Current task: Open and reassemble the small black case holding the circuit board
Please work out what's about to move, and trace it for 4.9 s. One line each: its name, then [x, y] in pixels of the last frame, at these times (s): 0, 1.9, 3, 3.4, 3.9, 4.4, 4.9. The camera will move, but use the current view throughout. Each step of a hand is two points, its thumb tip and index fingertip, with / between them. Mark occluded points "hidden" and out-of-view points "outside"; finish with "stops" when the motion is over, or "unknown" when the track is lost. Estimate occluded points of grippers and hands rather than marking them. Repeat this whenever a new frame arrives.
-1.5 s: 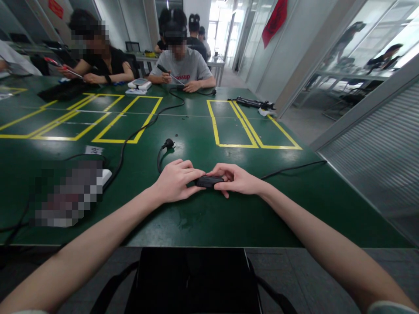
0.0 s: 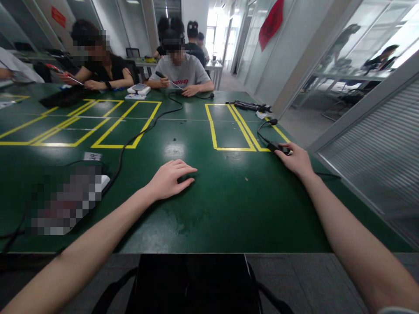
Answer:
black case base: [280, 151] [269, 154] [199, 195] stops
black case lid: [281, 148] [277, 149] [203, 180] [203, 178] [202, 177] [201, 173] [201, 173]
green circuit board with attached power cord: hidden [278, 152] [204, 188] [204, 186] [198, 189] [198, 188] [197, 185]
left hand: [193, 179]/[198, 173] [194, 179]/[196, 181] [197, 205]/[202, 183] [197, 202]/[202, 180] [195, 200]/[200, 185] [195, 196]/[201, 180] [198, 191]/[200, 181]
right hand: [275, 151]/[277, 147] [269, 155]/[274, 152] [213, 195]/[210, 185] [210, 190]/[211, 188] [205, 190]/[205, 189] [206, 190]/[207, 189] [204, 186]/[205, 187]

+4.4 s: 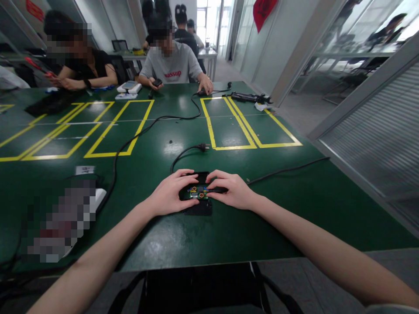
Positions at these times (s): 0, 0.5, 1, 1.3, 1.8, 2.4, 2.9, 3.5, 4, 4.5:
black case base: [198, 208] [198, 208] [198, 208] [198, 208] [198, 208] [198, 208] [198, 208] [198, 208] [198, 208] [203, 197]
left hand: [196, 201]/[201, 184] [199, 196]/[200, 185] [190, 187]/[192, 184] [189, 185]/[191, 187] [188, 186]/[191, 185] [188, 186]/[189, 185] [185, 186]/[187, 188] [188, 193]/[186, 194] [187, 202]/[187, 200] [188, 195]/[188, 194]
right hand: [207, 194]/[208, 193] [205, 190]/[206, 190] [205, 187]/[205, 186] [206, 193]/[204, 185] [208, 198]/[204, 185] [212, 184]/[211, 184] [211, 183]/[218, 184] [213, 190]/[222, 194] [212, 198]/[224, 200] [214, 186]/[220, 193]

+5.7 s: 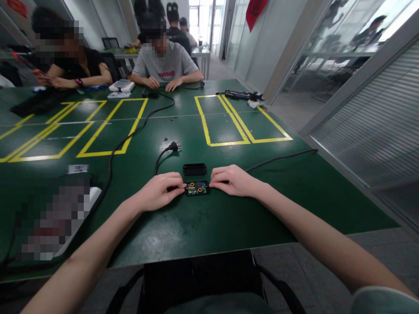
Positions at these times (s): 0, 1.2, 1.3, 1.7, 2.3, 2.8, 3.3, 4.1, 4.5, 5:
black case lid: [194, 169] [195, 172] [196, 173] [196, 173] [196, 173] [196, 174] [195, 177] [196, 183] stops
left hand: [185, 187]/[181, 195] [185, 174]/[184, 173] [185, 174]/[184, 173] [184, 174]/[183, 173] [184, 174]/[183, 174] [183, 173]/[182, 177] [183, 175]/[181, 181] [183, 186]/[180, 188] [186, 187]/[179, 191] [183, 192]/[180, 188]
right hand: [209, 184]/[212, 190] [206, 175]/[203, 168] [207, 174]/[204, 168] [207, 174]/[203, 166] [207, 174]/[203, 167] [208, 170]/[204, 168] [207, 176]/[206, 175] [207, 188]/[203, 183] [206, 187]/[201, 180] [206, 188]/[199, 180]

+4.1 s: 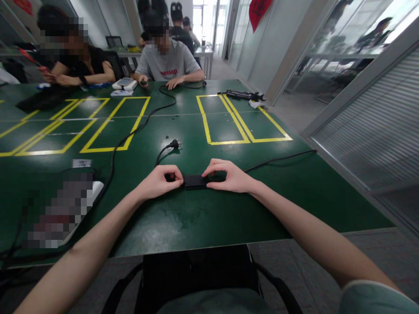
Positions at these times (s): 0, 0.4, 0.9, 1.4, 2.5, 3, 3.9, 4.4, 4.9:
black case base: [196, 186] [196, 186] [195, 185] [196, 185] [194, 178] [195, 176] [198, 176] [200, 178] [200, 182]
black case lid: [195, 180] [196, 180] [195, 180] [196, 180] [193, 174] [195, 172] [198, 172] [200, 174] [200, 177]
left hand: [183, 182]/[180, 185] [186, 183]/[178, 187] [183, 189]/[180, 185] [193, 191]/[192, 180] [194, 178]/[193, 170] [192, 172]/[194, 168] [194, 179]/[195, 171] [189, 178]/[201, 161] [189, 184]/[193, 175]
right hand: [207, 185]/[202, 180] [205, 184]/[200, 178] [205, 185]/[199, 178] [205, 186]/[199, 178] [199, 183]/[196, 173] [204, 176]/[196, 169] [204, 176]/[199, 166] [206, 172]/[209, 165] [202, 177]/[205, 173]

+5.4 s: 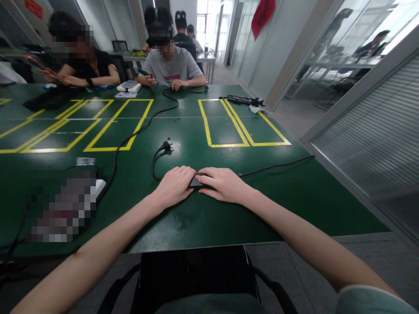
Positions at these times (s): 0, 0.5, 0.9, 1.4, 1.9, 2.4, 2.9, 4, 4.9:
black case base: [196, 184] [211, 158] [277, 130] [258, 143] [258, 140] [257, 142] [258, 141] [202, 185] [194, 192]
black case lid: [196, 180] [212, 154] [278, 127] [259, 140] [259, 137] [264, 135] [263, 135] [205, 174] [196, 175]
green circuit board with attached power cord: hidden hidden hidden hidden hidden [259, 140] [261, 139] [205, 180] [202, 182]
left hand: [191, 185]/[193, 179] [193, 184]/[204, 162] [194, 181]/[206, 166] [195, 182]/[203, 166] [193, 181]/[199, 166] [194, 183]/[199, 171] [194, 184]/[199, 173] [198, 189]/[204, 176] [195, 191]/[199, 174]
right hand: [199, 190]/[194, 182] [215, 163]/[216, 159] [275, 136]/[279, 136] [256, 145]/[260, 142] [256, 142]/[259, 138] [266, 135]/[268, 133] [255, 141]/[259, 140] [205, 186]/[204, 179] [207, 184]/[209, 182]

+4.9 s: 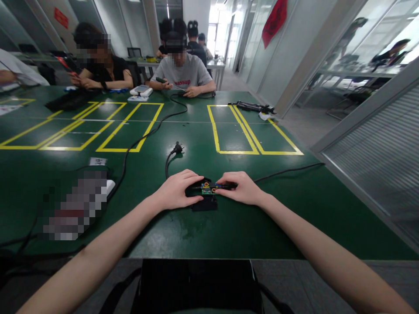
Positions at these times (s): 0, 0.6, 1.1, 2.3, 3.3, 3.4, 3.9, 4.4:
black case lid: [204, 181] [205, 174] [204, 176] [202, 171] stops
green circuit board with attached power cord: [209, 188] [204, 187] [203, 187] [203, 185] [202, 182] [202, 181] [205, 186] [204, 193]
left hand: [201, 198]/[206, 180] [202, 198]/[206, 182] [202, 193]/[203, 185] [193, 186]/[193, 183] [194, 183]/[193, 183] [193, 182]/[193, 182] [195, 189]/[193, 189] [196, 196]/[193, 197]
right hand: [214, 191]/[216, 189] [208, 189]/[210, 187] [208, 189]/[208, 185] [208, 196]/[204, 180] [209, 187]/[206, 175] [211, 184]/[209, 176] [217, 184]/[213, 186] [216, 193]/[214, 195]

